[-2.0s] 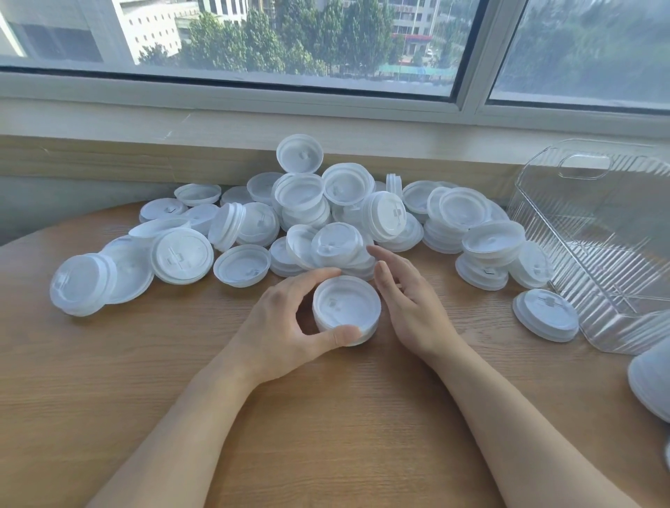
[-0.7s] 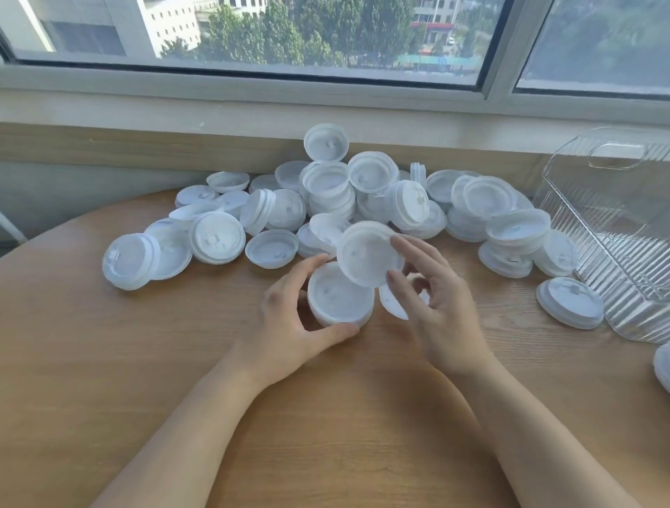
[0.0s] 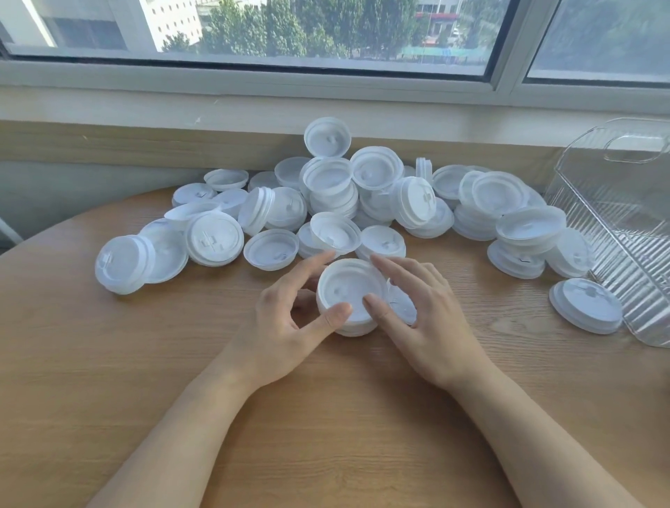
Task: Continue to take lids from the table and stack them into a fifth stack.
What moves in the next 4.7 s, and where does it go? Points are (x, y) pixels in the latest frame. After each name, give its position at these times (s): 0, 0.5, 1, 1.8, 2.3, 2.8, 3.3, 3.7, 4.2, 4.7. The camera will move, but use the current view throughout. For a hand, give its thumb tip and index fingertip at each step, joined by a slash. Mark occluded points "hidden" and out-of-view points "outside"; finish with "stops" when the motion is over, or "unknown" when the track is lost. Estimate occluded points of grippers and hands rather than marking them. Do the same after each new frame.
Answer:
stack of white plastic lids: (351, 301) (351, 302) (337, 290) (349, 298) (352, 302) (351, 300) (349, 302) (329, 288) (311, 280) (317, 279)
white plastic cup lid: (352, 290) (351, 293) (337, 281) (348, 289) hidden hidden hidden hidden hidden hidden
white plastic cup lid: (399, 304) (399, 304) (414, 297) (387, 261) (356, 285) (351, 289) (349, 292) (327, 280) (302, 272) (311, 267)
left hand: (351, 310)/(340, 251) (362, 326)/(342, 262) (349, 312)/(328, 259) (362, 325)/(337, 257) (362, 319)/(340, 253) (357, 317)/(339, 258) (358, 322)/(337, 262) (352, 312)/(320, 250) (328, 300)/(301, 245) (334, 304)/(307, 241)
right hand: (369, 293)/(372, 256) (367, 300)/(369, 264) (412, 286)/(406, 260) (407, 269)/(407, 253) (372, 297)/(370, 263) (367, 306)/(368, 265) (365, 311)/(365, 268) (387, 278)/(369, 256) (356, 264)/(343, 241) (356, 249)/(353, 242)

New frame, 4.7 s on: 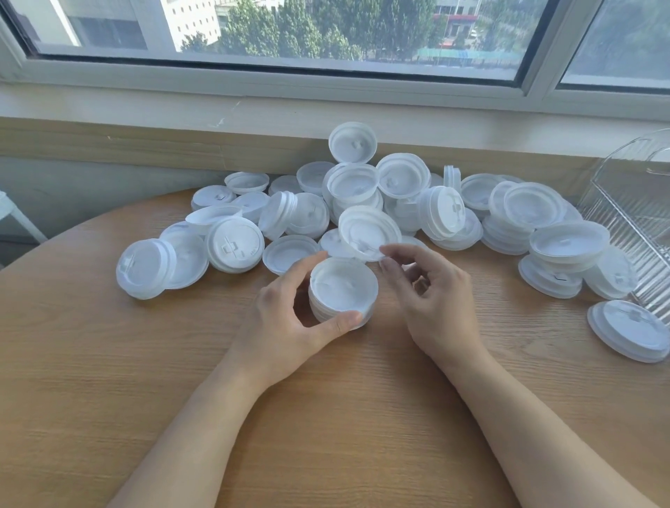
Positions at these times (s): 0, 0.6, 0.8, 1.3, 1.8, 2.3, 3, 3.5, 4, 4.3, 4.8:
white plastic cup lid: (370, 233) (341, 275) (341, 274) (341, 278) stops
white plastic cup lid: (406, 255) (406, 255) (406, 255) (406, 255) (405, 256) (393, 267) (393, 251) (375, 259) (381, 263) (380, 262) (383, 258)
left hand: (363, 321)/(333, 252) (359, 316)/(323, 248) (354, 305)/(320, 242) (352, 303)/(329, 252) (353, 308)/(328, 250) (354, 308)/(327, 250) (353, 308)/(329, 252) stops
right hand: (385, 263)/(381, 255) (365, 292)/(360, 287) (374, 267)/(369, 248) (366, 274)/(361, 254) (402, 261)/(407, 235) (375, 287)/(401, 238) (393, 258)/(404, 243) (366, 292)/(384, 228) (391, 272)/(405, 237) (390, 274)/(406, 240) (388, 275)/(405, 250)

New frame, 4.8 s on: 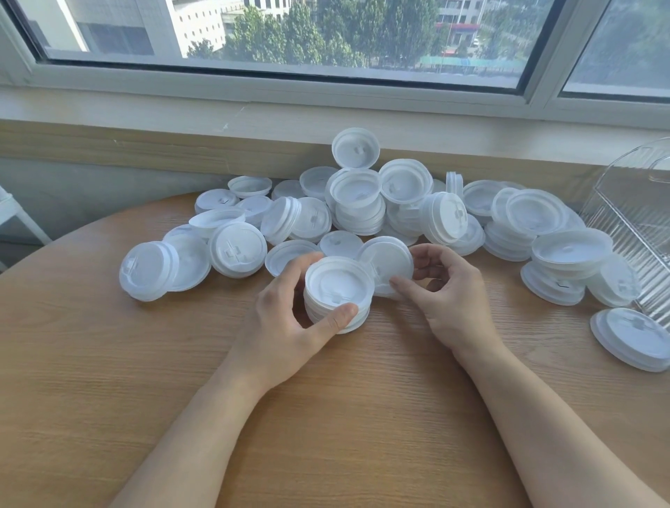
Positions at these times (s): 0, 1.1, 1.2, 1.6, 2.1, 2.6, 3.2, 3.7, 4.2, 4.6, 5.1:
stack of white plastic lids: (338, 295) (339, 298) (338, 297) (340, 296) (338, 297) (279, 304) (261, 302) (316, 308) (321, 306) (326, 303) (326, 304)
white plastic cup lid: (385, 263) (349, 254) (341, 263) (341, 272) (338, 283) (276, 293) (255, 289) hidden hidden hidden hidden
white plastic cup lid: (291, 258) (291, 258) (291, 258) (291, 258) (291, 258) (291, 258) (323, 269) (324, 267) (321, 287) stops
left hand: (357, 311)/(333, 259) (358, 314)/(326, 255) (359, 313)/(327, 255) (341, 290)/(324, 242) (338, 296)/(330, 246) (301, 315)/(274, 263) (287, 314)/(257, 253) (342, 325)/(314, 257) (345, 324)/(311, 253) (305, 276)/(310, 246) (311, 290)/(313, 252)
right hand: (389, 280)/(407, 256) (373, 283)/(370, 282) (367, 287)/(363, 289) (378, 274)/(371, 246) (362, 287)/(358, 259) (344, 293)/(329, 266) (341, 288)/(340, 285) (353, 298)/(346, 291) (354, 307)/(343, 302) (361, 284)/(354, 254) (358, 286)/(350, 261)

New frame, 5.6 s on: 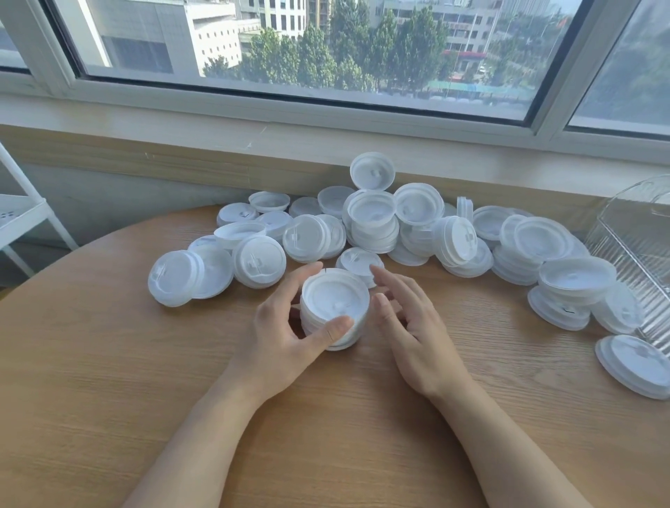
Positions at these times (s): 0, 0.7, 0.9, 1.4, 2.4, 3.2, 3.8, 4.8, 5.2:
stack of white plastic lids: (334, 309) (312, 296) (315, 298) (316, 298) (319, 299) (328, 304) (330, 303) (320, 296) (321, 297)
white plastic cup lid: (335, 296) (313, 283) (314, 284) (317, 284) (320, 285) hidden hidden hidden hidden
white plastic cup lid: (359, 266) (371, 299) (376, 289) (363, 285) (389, 251) (331, 284) (333, 288) (321, 281) (322, 281)
white plastic cup lid: (372, 207) (372, 207) (372, 207) (372, 207) (372, 207) (372, 207) (372, 207) (374, 224) (379, 249)
left hand: (351, 321)/(325, 265) (330, 304)/(301, 257) (332, 303)/(303, 257) (333, 305)/(306, 260) (339, 309)/(303, 255) (334, 303)/(316, 249) (344, 315)/(321, 257) (335, 307)/(307, 254) (336, 310)/(307, 254)
right hand: (374, 296)/(370, 267) (349, 318)/(368, 266) (360, 299)/(382, 260) (392, 278)/(387, 275) (389, 280)/(389, 275) (367, 289)/(362, 259) (355, 297)/(352, 267) (384, 243)/(379, 238) (391, 273)/(386, 267)

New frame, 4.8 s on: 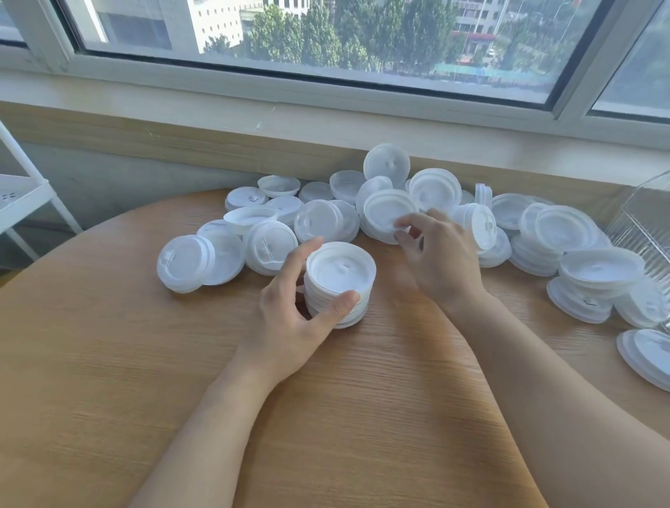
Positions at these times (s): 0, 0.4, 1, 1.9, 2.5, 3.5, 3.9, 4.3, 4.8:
stack of white plastic lids: (338, 285) (339, 286) (344, 294) (382, 309) (486, 322) (481, 298) (408, 294) (360, 296) (365, 294)
white plastic cup lid: (390, 211) (400, 238) (353, 269) (394, 296) (516, 314) (512, 285) (426, 281) (370, 281) (374, 277)
white plastic cup lid: (602, 267) (602, 267) (602, 267) (602, 267) (602, 267) (532, 264) (476, 272) (428, 263) (405, 260)
nested white plastic lids: (649, 358) (649, 358) (649, 358) (649, 358) (649, 358) (532, 336) (476, 347) (428, 334) (423, 333)
white plastic cup lid: (642, 302) (642, 302) (642, 302) (642, 302) (642, 302) (565, 284) (530, 287) (519, 286) (519, 286)
left hand: (355, 297)/(323, 241) (356, 300)/(324, 241) (361, 305)/(329, 242) (397, 323)/(376, 259) (506, 339)/(477, 268) (502, 311)/(462, 249) (422, 302)/(391, 246) (366, 304)/(340, 245) (372, 300)/(349, 246)
right hand: (401, 231)/(396, 226) (411, 262)/(405, 256) (379, 286)/(369, 277) (428, 296)/(415, 263) (576, 313)/(595, 281) (546, 287)/(566, 264) (489, 303)/(523, 263) (415, 295)/(449, 248) (428, 285)/(426, 265)

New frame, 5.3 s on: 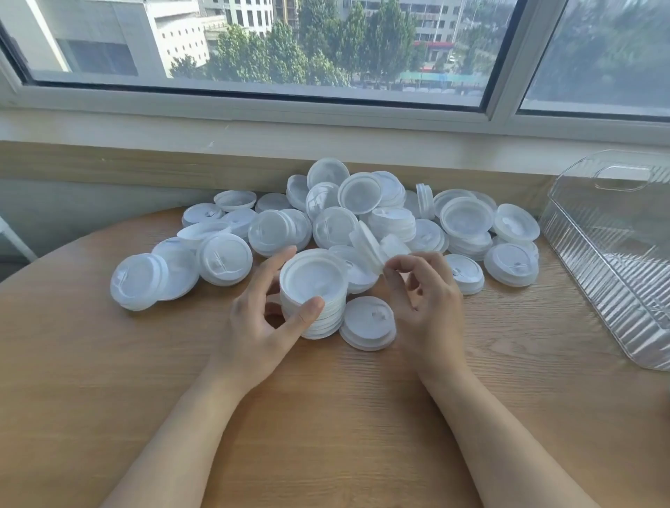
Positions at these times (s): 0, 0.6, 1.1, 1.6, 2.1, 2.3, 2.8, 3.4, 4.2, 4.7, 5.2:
stack of white plastic lids: (314, 293) (311, 299) (310, 294) (311, 298) (298, 291) (301, 292) (309, 296) (312, 298) (311, 295) (299, 291) (306, 293)
white plastic cup lid: (367, 247) (320, 267) (306, 272) (312, 281) (297, 274) (300, 275) (306, 278) hidden hidden hidden hidden
white plastic cup lid: (352, 266) (352, 266) (352, 266) (352, 266) (357, 268) (355, 270) (342, 253) (315, 278) (311, 276) (300, 271) (306, 275)
white plastic cup lid: hidden hidden hidden hidden hidden hidden hidden hidden (355, 274) (356, 272) (360, 254)
left hand: (320, 302)/(299, 248) (327, 309)/(300, 252) (314, 294)/(293, 241) (328, 304)/(309, 257) (315, 296)/(288, 248) (320, 298)/(292, 248) (328, 307)/(295, 243) (313, 289)/(298, 241) (315, 291)/(299, 248) (302, 284)/(285, 243) (309, 288)/(293, 245)
right hand: (387, 272)/(386, 269) (354, 287)/(347, 289) (347, 292)/(344, 249) (352, 283)/(346, 268) (364, 293)/(362, 286) (363, 295)/(362, 292) (367, 278)/(361, 274) (352, 286)/(347, 250) (363, 279)/(356, 263) (348, 297)/(342, 300) (377, 281)/(370, 277)

